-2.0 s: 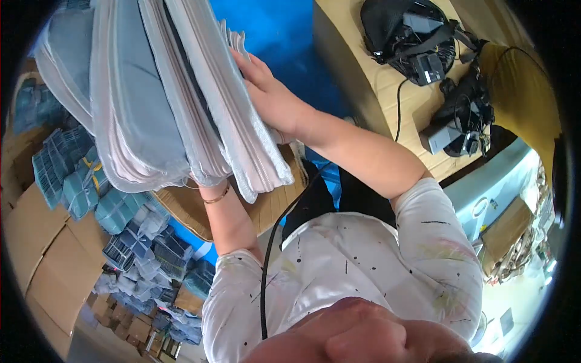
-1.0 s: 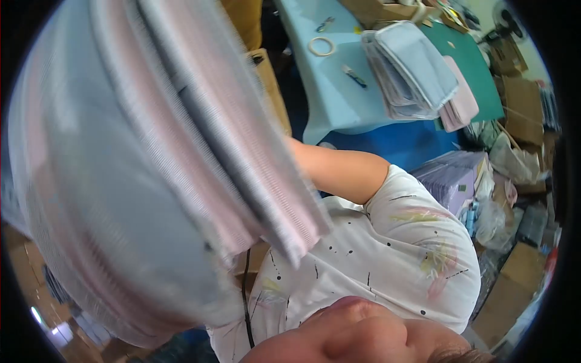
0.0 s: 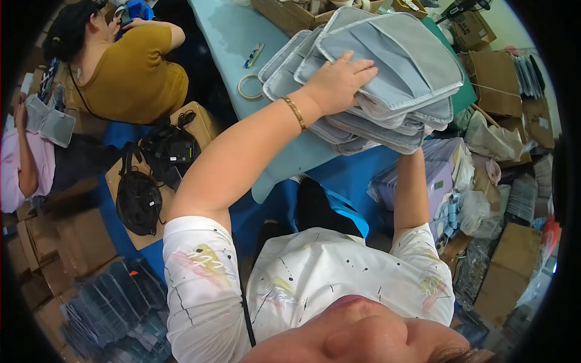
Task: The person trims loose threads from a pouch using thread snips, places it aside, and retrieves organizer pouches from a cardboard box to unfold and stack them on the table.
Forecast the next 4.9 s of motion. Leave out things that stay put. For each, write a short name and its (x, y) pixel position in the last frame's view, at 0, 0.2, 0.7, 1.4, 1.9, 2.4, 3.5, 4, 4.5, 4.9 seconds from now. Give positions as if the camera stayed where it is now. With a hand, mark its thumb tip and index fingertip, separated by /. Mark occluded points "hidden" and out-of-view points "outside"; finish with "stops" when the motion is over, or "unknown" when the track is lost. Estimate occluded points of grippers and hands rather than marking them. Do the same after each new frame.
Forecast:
tall stack of gray organizer pouches: (377, 82) (373, 81) (358, 74) (364, 89) stops
open cardboard box: (240, 303) (240, 303) (240, 303) (214, 305) (206, 266) (222, 289) stops
left hand: (356, 94)/(378, 73) (362, 95)/(382, 76) (127, 202)/(117, 198) (223, 287)/(217, 285) (224, 242)/(218, 244) (399, 130)/(392, 106) (305, 188)/(306, 182) (319, 203)/(318, 201) (325, 319)/(323, 310) (337, 317)/(331, 310)
right hand: (410, 107)/(403, 100) (439, 122)/(437, 115) (387, 73)/(381, 58) (391, 77)/(383, 59) (380, 84)/(379, 65) (437, 105)/(447, 94) (368, 214)/(370, 216) (367, 194)/(366, 191) (419, 175)/(423, 171) (402, 136)/(409, 124)

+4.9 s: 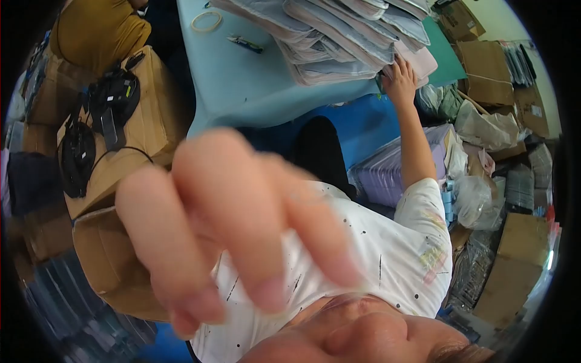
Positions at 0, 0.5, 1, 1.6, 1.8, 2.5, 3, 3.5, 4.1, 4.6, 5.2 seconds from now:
tall stack of gray organizer pouches: (350, 23) (350, 23) (350, 23) (350, 23) (350, 23) outside (350, 5) (341, 6) (342, 2) outside outside
short stack of gray organizer pouches: (329, 65) (329, 65) (329, 65) (329, 65) (329, 65) (329, 65) (340, 65) (338, 66) (337, 65) (336, 64) (325, 67)
stack of pink pouches: (416, 64) (421, 63) (421, 62) (427, 58) (418, 60) (436, 71) stops
left hand: (224, 358)/(192, 316) outside (207, 313)/(193, 283) (216, 95)/(220, 88) (213, 58)/(208, 51) (258, 20)/(218, 19) (318, 70)/(299, 44) (320, 57)/(298, 48) (317, 52)/(300, 37) (318, 48)/(296, 34) (310, 53)/(302, 38)
right hand: (386, 75)/(394, 57) (387, 62)/(392, 47) (393, 67)/(399, 57) (407, 58)/(415, 51) (442, 27)/(439, 28) (420, 6)/(414, 12) (418, 5)/(410, 8) (417, 8)/(410, 10) (413, 12)/(406, 12) (411, 10)/(404, 10) (415, 12)/(409, 10)

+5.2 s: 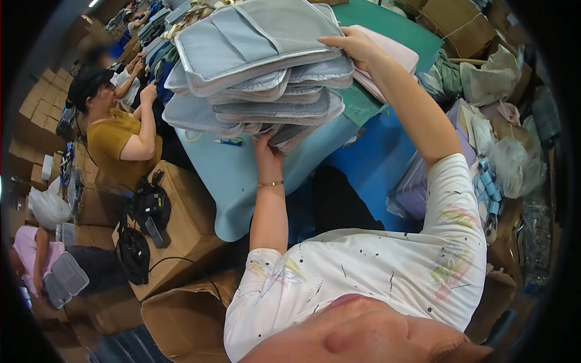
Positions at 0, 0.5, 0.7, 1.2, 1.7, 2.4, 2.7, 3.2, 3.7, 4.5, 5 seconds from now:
tall stack of gray organizer pouches: (263, 73) (305, 66) (314, 59) (324, 40) (319, 40) (316, 50) stops
short stack of gray organizer pouches: (292, 134) (330, 124) (339, 116) (350, 91) (338, 88) stops
blue-green thread snips: (230, 141) (230, 141) (230, 141) (230, 141) (230, 141) (230, 141) (230, 141) (238, 135) (246, 129) (285, 106) (285, 106)
gray organizer pouch: hidden hidden hidden hidden (330, 15) (333, 10) outside (239, 198) (224, 214) (232, 179) (222, 188)
left hand: (272, 132)/(263, 119) (314, 114)/(301, 102) (322, 104)/(309, 94) (336, 76)/(325, 72) (305, 128)/(289, 116) (290, 144)/(285, 125) (277, 168)/(274, 153) (216, 258)/(216, 234) (216, 249)/(216, 238) (237, 225)/(236, 218) (231, 219)/(226, 210)
right hand: (319, 40)/(321, 38) (365, 36)/(364, 36) (372, 35)/(370, 34) (377, 20)/(375, 21) (378, 18)/(383, 18) (387, 7)/(391, 7) (396, 5)/(397, 3) (268, 133)/(264, 122) (257, 129)/(254, 124) (274, 196)/(270, 191) (254, 185)/(253, 182)

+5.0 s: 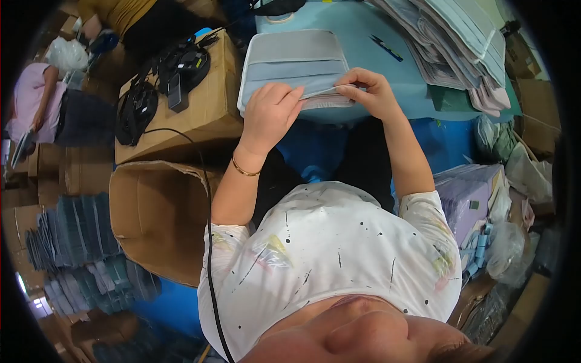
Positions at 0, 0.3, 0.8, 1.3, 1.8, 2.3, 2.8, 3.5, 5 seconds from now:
gray organizer pouch: (295, 73) (303, 76) (255, 103) (300, 107) (307, 121) (331, 145) (314, 155) (267, 145) (292, 89)
left hand: (299, 103)/(302, 89) (305, 118)/(308, 110) (253, 122)/(235, 101) (263, 131)/(240, 107) (288, 149)/(280, 140) (301, 165)/(294, 155) (300, 179)/(288, 176) (282, 125)/(297, 121) (274, 122)/(292, 115)
right hand: (345, 85)/(343, 83) (361, 86)/(356, 80) (320, 141)/(313, 123) (359, 127)/(367, 107) (372, 101)/(371, 82) (374, 141)/(370, 128) (337, 156)/(335, 143) (304, 151)/(298, 139) (332, 109)/(315, 110)

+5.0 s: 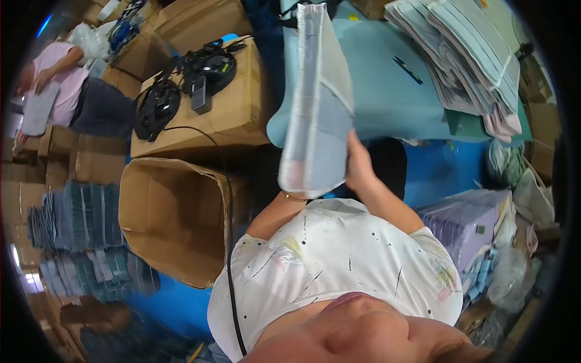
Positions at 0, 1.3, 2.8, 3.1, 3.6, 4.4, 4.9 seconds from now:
blue-green thread snips: (409, 71) (421, 70) (423, 74) stops
gray organizer pouch: (318, 104) (316, 91) (311, 88) stops
gray organizer pouch: (474, 38) (474, 38) (340, 102) (346, 109) (333, 106) (356, 165) (355, 167)
left hand: (299, 134)/(316, 129) (344, 125)/(346, 101) (322, 132)/(298, 109) (297, 137)/(300, 120) (310, 163)/(287, 124) (324, 182)/(326, 168) (328, 189)/(341, 177)
right hand: (354, 127)/(337, 126) (424, 81)/(426, 76) (381, 150)/(391, 132) (415, 124)/(395, 111) (381, 135)/(387, 110) (393, 165)/(397, 156) (393, 177)/(397, 164)

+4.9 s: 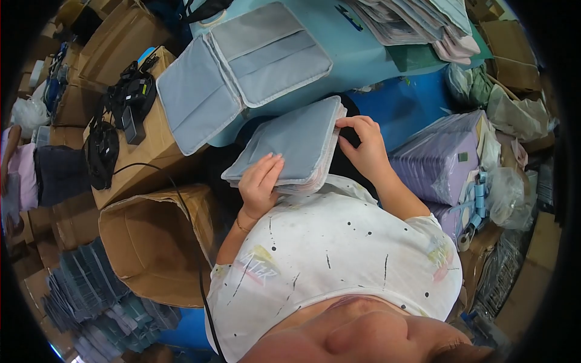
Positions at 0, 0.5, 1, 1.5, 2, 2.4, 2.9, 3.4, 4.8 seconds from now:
gray organizer pouch: (290, 148) (309, 154) (318, 152) (324, 150) (283, 105) (278, 110) (259, 71) (263, 51) (246, 62)
left hand: (276, 177)/(282, 161) (286, 175)/(293, 157) (287, 182)/(288, 167) (282, 189)/(276, 178) (222, 163)/(235, 132) (255, 144)/(272, 122) (257, 131)/(277, 114) (240, 113)/(255, 98) (289, 92)/(290, 74)
right hand: (343, 140)/(342, 125) (351, 156)/(344, 147) (355, 146)/(351, 134) (319, 179)/(313, 161) (302, 119)/(294, 113) (301, 111)/(294, 103) (315, 80)/(296, 77) (303, 66)/(281, 67) (296, 106)/(293, 94)

